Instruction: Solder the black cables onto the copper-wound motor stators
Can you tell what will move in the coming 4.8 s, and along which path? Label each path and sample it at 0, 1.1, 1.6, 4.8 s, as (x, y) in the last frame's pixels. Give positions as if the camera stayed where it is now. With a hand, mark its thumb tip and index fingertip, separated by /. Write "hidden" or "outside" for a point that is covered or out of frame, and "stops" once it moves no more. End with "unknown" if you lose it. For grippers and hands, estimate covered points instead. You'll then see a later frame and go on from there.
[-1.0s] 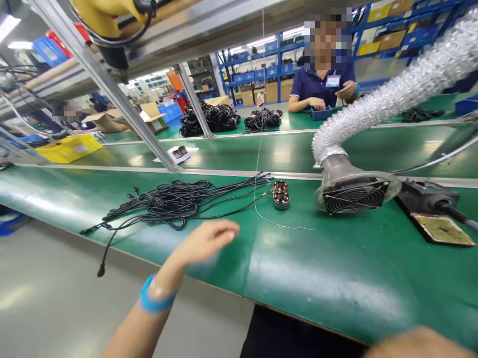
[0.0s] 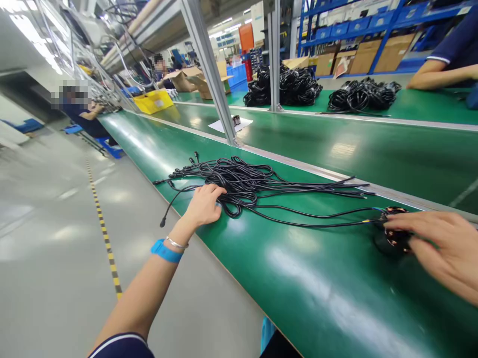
pair of wired copper-wound stators: (394, 231) (400, 229) (400, 229) (405, 149)
coiled black power cord bundle: (228, 199) (222, 217) (259, 272) (318, 130)
thin solder wire: (345, 227) (345, 227) (424, 265) outside
left hand: (216, 207)/(225, 193) (214, 225)/(217, 210) outside (291, 145)/(289, 139)
right hand: (406, 239)/(390, 232) (477, 348)/(424, 322) outside (399, 115)/(403, 114)

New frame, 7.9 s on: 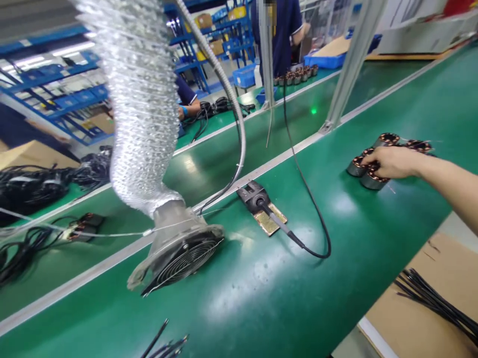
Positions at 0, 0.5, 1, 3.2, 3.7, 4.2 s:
bunch of copper-wound stators: (370, 169) (286, 236) outside (133, 279) stops
bunch of copper-wound stators: (411, 146) (411, 146) hidden hidden hidden outside

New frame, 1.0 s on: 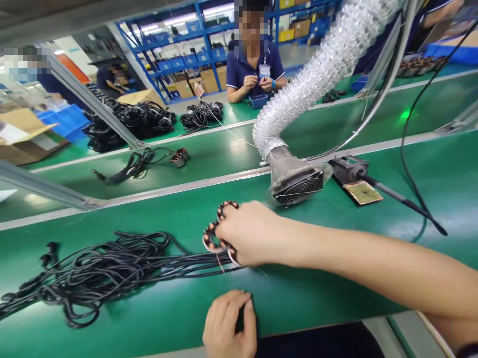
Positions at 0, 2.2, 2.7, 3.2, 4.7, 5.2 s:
bunch of copper-wound stators: (224, 234) (238, 191) stops
bunch of copper-wound stators: hidden hidden hidden (214, 227) (212, 207) (212, 207)

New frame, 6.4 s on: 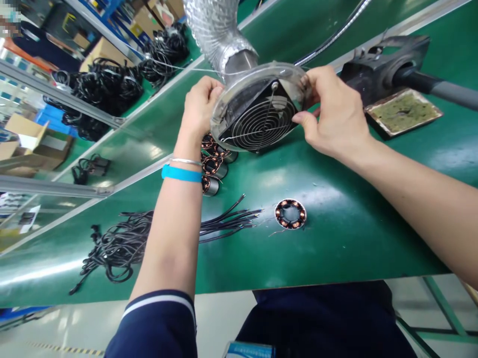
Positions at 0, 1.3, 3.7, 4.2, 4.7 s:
soldering iron: (441, 88) (441, 88) hidden hidden (469, 191)
thin solder wire: (198, 70) hidden hidden (140, 166) (216, 191)
single black power cord: hidden hidden (175, 216) (176, 249) (237, 252)
left hand: (228, 91)/(222, 97) (280, 239)/(282, 251) (163, 222)/(165, 222) (154, 254)/(156, 255) (241, 250)/(244, 239)
right hand: (292, 118)/(297, 87) (286, 227)/(276, 208) unknown

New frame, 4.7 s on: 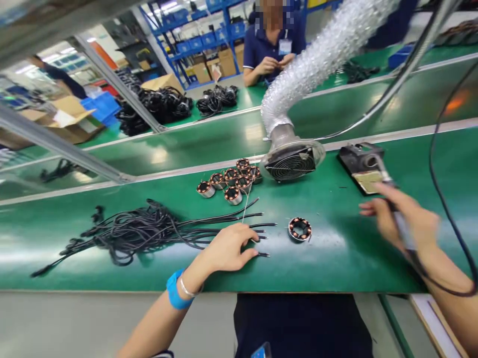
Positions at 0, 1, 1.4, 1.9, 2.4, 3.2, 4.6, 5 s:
soldering iron: (398, 219) (372, 228) (336, 226) (363, 225) (342, 219) (295, 220) (330, 230) (312, 221)
thin solder wire: (247, 199) (193, 156) (224, 146) (233, 196) (230, 152) hidden (244, 166) (250, 159)
single black power cord: (250, 254) (216, 221) (264, 220) (255, 263) (256, 212) (262, 224) (278, 224) (274, 215)
left hand: (255, 252)/(257, 244) (205, 217)/(205, 214) (267, 220)/(270, 227) (257, 251)/(258, 251) (258, 210)/(260, 213) (259, 223)/(266, 225) (280, 228)/(272, 230) (284, 211)/(279, 223)
right hand: (376, 199)/(369, 187) (327, 209)/(336, 203) (297, 217)/(310, 203) (322, 206)/(332, 203) (306, 211)/(315, 204) (278, 220)/(283, 208) (304, 231)/(307, 209) (288, 212)/(286, 206)

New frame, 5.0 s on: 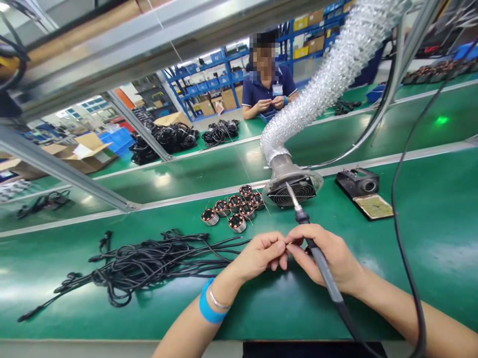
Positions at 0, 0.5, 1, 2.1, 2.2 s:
single copper-wound stator: (310, 251) (306, 252) (299, 258) (314, 253) (314, 253)
soldering iron: (317, 256) (317, 256) (314, 255) (365, 256) (371, 257)
thin solder wire: (254, 189) (250, 192) (246, 202) (251, 199) (252, 198)
single black power cord: (280, 245) (277, 246) (282, 257) (287, 245) (289, 246)
left hand: (289, 242)/(285, 254) (283, 243)/(281, 251) (287, 253)/(285, 261) (291, 241)/(289, 247) (291, 242)/(290, 249)

